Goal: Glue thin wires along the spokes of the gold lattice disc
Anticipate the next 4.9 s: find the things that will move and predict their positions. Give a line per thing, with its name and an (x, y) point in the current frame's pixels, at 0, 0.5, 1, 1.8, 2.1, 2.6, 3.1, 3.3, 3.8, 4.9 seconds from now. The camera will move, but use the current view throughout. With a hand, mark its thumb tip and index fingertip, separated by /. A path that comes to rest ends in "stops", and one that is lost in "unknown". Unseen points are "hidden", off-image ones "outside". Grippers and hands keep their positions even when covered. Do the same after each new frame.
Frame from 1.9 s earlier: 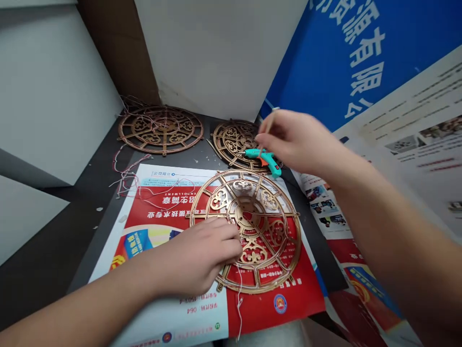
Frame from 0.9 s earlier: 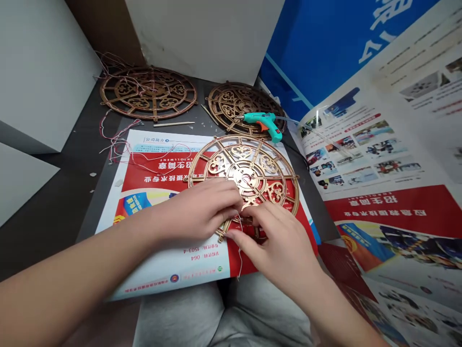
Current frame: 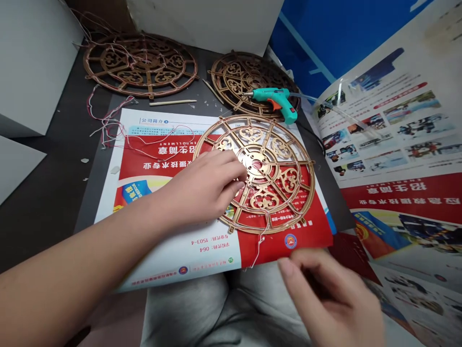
thin red and white wire: (261, 241) (257, 248) (302, 170) (266, 192) (255, 185) stops
left hand: (239, 182)/(242, 187) (242, 183)/(244, 186) (238, 175)/(240, 180) (239, 183)/(244, 189) (237, 184)/(246, 191) (234, 184)/(243, 190) (231, 186)/(249, 187) (230, 186)/(250, 186) (228, 189)/(241, 193) (237, 192)/(244, 193)
right hand: (275, 264)/(285, 280) (240, 300)/(248, 330) (355, 146)/(358, 173) (266, 193)/(267, 184) (266, 179)/(265, 182) (268, 179)/(265, 182) (269, 180)/(264, 182) (270, 177)/(266, 183) (268, 175)/(269, 182) (267, 194)/(261, 189)

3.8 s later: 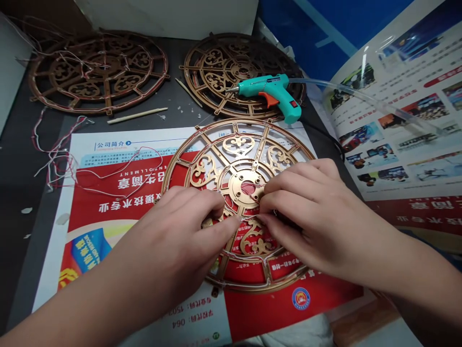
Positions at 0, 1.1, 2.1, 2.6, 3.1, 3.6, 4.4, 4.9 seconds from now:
thin red and white wire: (248, 218) (245, 222) (245, 219) (268, 224) (271, 219) (271, 217) (270, 216) (267, 186)
left hand: (209, 233)/(228, 234) (220, 238)/(232, 234) (220, 233)/(231, 230) (226, 231)/(234, 232) (223, 231)/(237, 230) (225, 231)/(238, 228) (222, 230)/(236, 230) (223, 236)/(234, 231)
right hand: (264, 209)/(267, 216) (263, 238)/(254, 232) (261, 238)/(250, 226) (250, 219)/(254, 222) (253, 216)/(254, 223) (249, 218)/(252, 224) (250, 217)/(249, 224) (259, 226)/(249, 222)

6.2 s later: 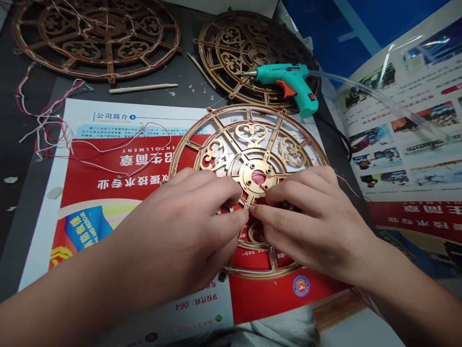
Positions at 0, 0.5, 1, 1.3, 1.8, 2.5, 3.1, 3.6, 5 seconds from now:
thin red and white wire: (278, 175) (272, 194) (267, 193) (261, 208) (281, 243) (285, 238) (288, 236) (289, 234) (328, 96)
left hand: (236, 222)/(243, 225) (238, 221)/(242, 222) (237, 219)/(244, 222) (239, 220)/(240, 223) (238, 219)/(241, 219) (240, 218)/(247, 215) (240, 215)/(241, 216) (240, 220)/(245, 216) (196, 174)/(156, 184)
right hand: (261, 215)/(255, 215) (270, 215)/(264, 210) (267, 215)/(265, 213) (272, 210)/(267, 205) (262, 202)/(268, 208) (260, 204)/(270, 206) (260, 204)/(272, 203) (256, 202)/(270, 202) (308, 237)/(318, 208)

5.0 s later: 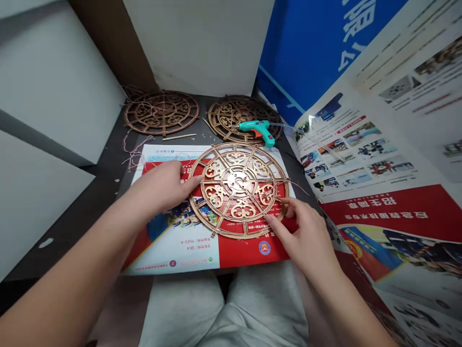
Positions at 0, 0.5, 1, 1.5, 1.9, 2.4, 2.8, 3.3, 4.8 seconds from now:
gold lattice disc: (240, 183) (241, 179) (236, 145) (243, 148) (240, 149) stops
left hand: (203, 179)/(183, 184) (199, 176)/(197, 179) (209, 175)/(190, 174) (210, 171)/(204, 160) (204, 172)/(203, 159) (206, 175)/(202, 161) (203, 170)/(196, 157) stops
right hand: (267, 215)/(279, 202) (281, 210)/(293, 194) (272, 171)/(309, 151) (249, 169)/(297, 128) (243, 173)/(289, 131) (243, 172)/(281, 133) (247, 171)/(281, 132) (245, 173)/(280, 135) (240, 177)/(275, 132)

